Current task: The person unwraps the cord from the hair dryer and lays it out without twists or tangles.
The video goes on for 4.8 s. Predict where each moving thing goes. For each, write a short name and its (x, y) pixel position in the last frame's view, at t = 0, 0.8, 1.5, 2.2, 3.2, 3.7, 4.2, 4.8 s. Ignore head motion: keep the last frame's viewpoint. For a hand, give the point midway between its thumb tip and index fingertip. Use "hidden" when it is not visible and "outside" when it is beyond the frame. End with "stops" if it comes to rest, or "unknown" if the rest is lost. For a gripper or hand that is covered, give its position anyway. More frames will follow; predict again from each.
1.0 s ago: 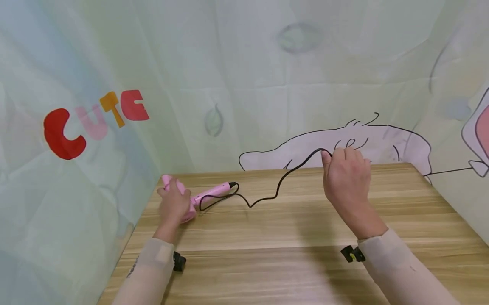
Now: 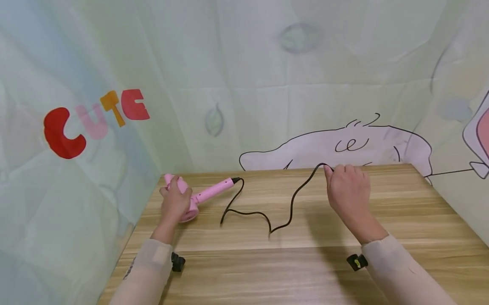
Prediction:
black power cord: (275, 229) (274, 232) (272, 233) (270, 231) (266, 212) (265, 211) (270, 207) (277, 205)
right hand: (322, 176) (330, 202) (333, 236) (323, 239) (305, 251) (279, 234) (245, 223) (250, 221)

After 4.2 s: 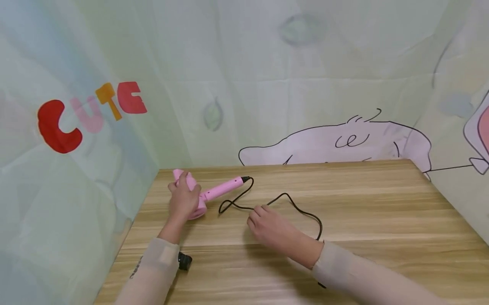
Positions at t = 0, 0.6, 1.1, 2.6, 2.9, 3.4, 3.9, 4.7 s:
pink hair dryer: (201, 197) (201, 198) (198, 198) (197, 201) (197, 202) (194, 204) (199, 206) (204, 214)
black power cord: (270, 202) (277, 201) (299, 200) (307, 194) (314, 190) (321, 182) (322, 183) (316, 182)
left hand: (183, 177) (183, 177) (181, 177) (179, 181) (179, 181) (176, 183) (181, 186) (186, 199)
right hand: (245, 219) (250, 216) (266, 209) (306, 196) (317, 194) (333, 196) (336, 199) (329, 198)

